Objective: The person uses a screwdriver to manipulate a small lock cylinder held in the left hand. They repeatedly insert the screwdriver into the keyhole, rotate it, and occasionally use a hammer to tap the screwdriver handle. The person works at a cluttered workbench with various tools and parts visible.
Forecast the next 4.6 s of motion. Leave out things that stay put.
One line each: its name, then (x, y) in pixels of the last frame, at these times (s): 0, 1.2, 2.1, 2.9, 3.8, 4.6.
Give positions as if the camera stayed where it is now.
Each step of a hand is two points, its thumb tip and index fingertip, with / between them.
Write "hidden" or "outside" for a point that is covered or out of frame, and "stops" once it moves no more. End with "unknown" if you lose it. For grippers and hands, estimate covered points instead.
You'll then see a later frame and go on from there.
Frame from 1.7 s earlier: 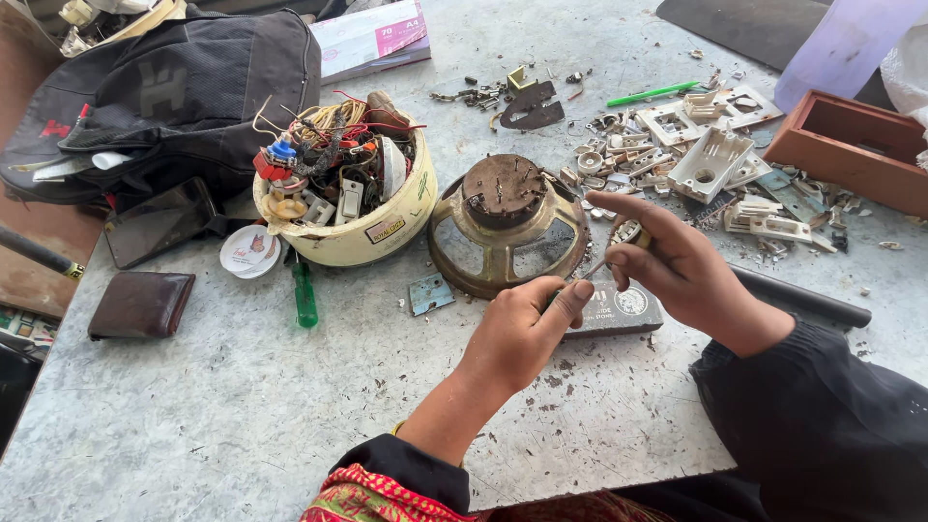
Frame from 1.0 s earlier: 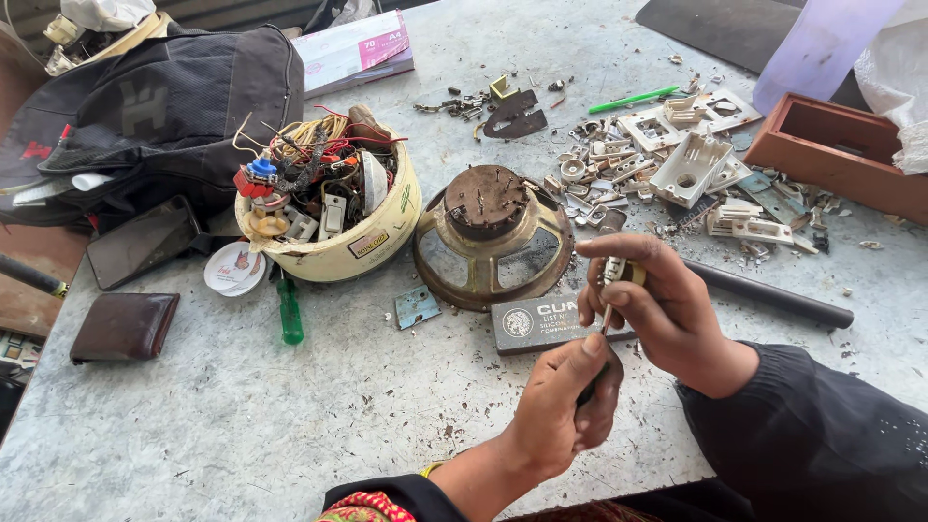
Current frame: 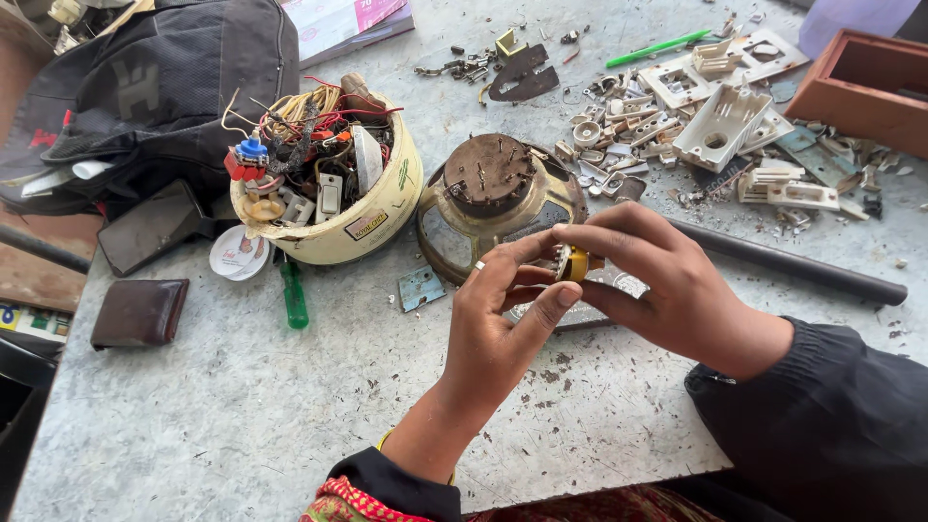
green-handled screwdriver with yellow collar: hidden (553, 328) (579, 289) (569, 271) stops
small round yellow and metal part (lock cylinder): (571, 264) (561, 264) (606, 202) (633, 204) (609, 218) (614, 217)
left hand: (574, 293)/(556, 234) (548, 279)/(553, 246) (606, 321)/(574, 237) (568, 286)/(577, 281) (553, 285)/(576, 303) (561, 285)/(588, 301)
right hand: (577, 295)/(560, 231) (567, 298)/(554, 240) (634, 217)/(605, 174) (627, 233)/(637, 177) (625, 243)/(604, 194) (619, 250)/(602, 193)

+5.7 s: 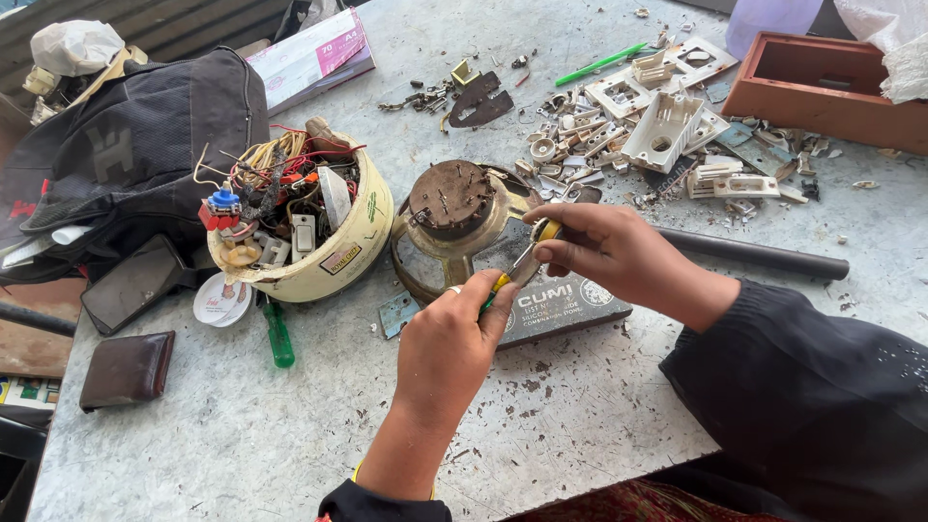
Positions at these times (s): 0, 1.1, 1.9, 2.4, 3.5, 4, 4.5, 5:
green-handled screwdriver with yellow collar: (502, 283) (472, 316) (447, 304) (453, 316) (451, 330) (428, 296) (424, 284) (432, 278)
small round yellow and metal part (lock cylinder): (544, 233) (514, 289) (510, 310) (514, 313) (503, 320) (487, 313) (493, 326) (493, 326)
claw hammer with black handle: (703, 245) (703, 245) (703, 245) (703, 245) (703, 245) (703, 245) (703, 245) (631, 229)
left hand: (512, 289)/(497, 279) (485, 330)/(473, 317) (472, 298)/(479, 294) (468, 316)/(487, 323) (466, 303)/(484, 340) (379, 267)/(413, 268) (383, 253)/(399, 247) (425, 254)/(418, 263)
right hand: (542, 251)/(525, 218) (537, 305)/(501, 277) (532, 323)/(501, 300) (531, 332)/(508, 304) (520, 345)/(499, 309) (521, 326)/(487, 292) (537, 291)/(516, 256) (653, 237)/(652, 211)

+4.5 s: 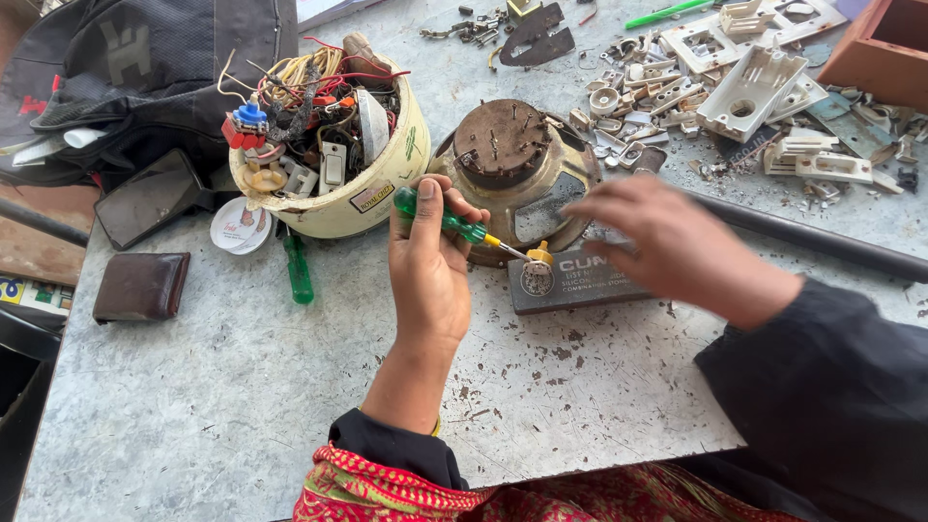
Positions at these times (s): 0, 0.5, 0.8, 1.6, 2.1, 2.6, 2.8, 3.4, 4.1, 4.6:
green-handled screwdriver with yellow collar: (465, 229) (472, 224) (467, 209) (496, 215) (520, 223) (517, 223) (518, 228) (520, 219) (520, 227) (536, 218)
claw hammer with black handle: (776, 228) (701, 196) (712, 147) (594, 277) (635, 315) (737, 289) (677, 297) outside (737, 233) (728, 279)
left hand: (425, 190)/(442, 185) (469, 196)/(457, 207) (462, 180)/(464, 199) (508, 196)/(504, 211) (527, 199)/(530, 211) (526, 196)/(529, 211) (531, 202)/(532, 214) (529, 198)/(535, 209) (533, 201)/(529, 216) (536, 200)/(534, 206)
right hand: (583, 252)/(564, 212) (716, 209)/(720, 180) (737, 170)/(749, 132) (654, 287)/(645, 227) (671, 321)/(675, 264) (784, 292)/(785, 220) (711, 327)/(704, 286) (831, 276)/(842, 231) (762, 240)/(771, 178) (789, 306)/(796, 259)

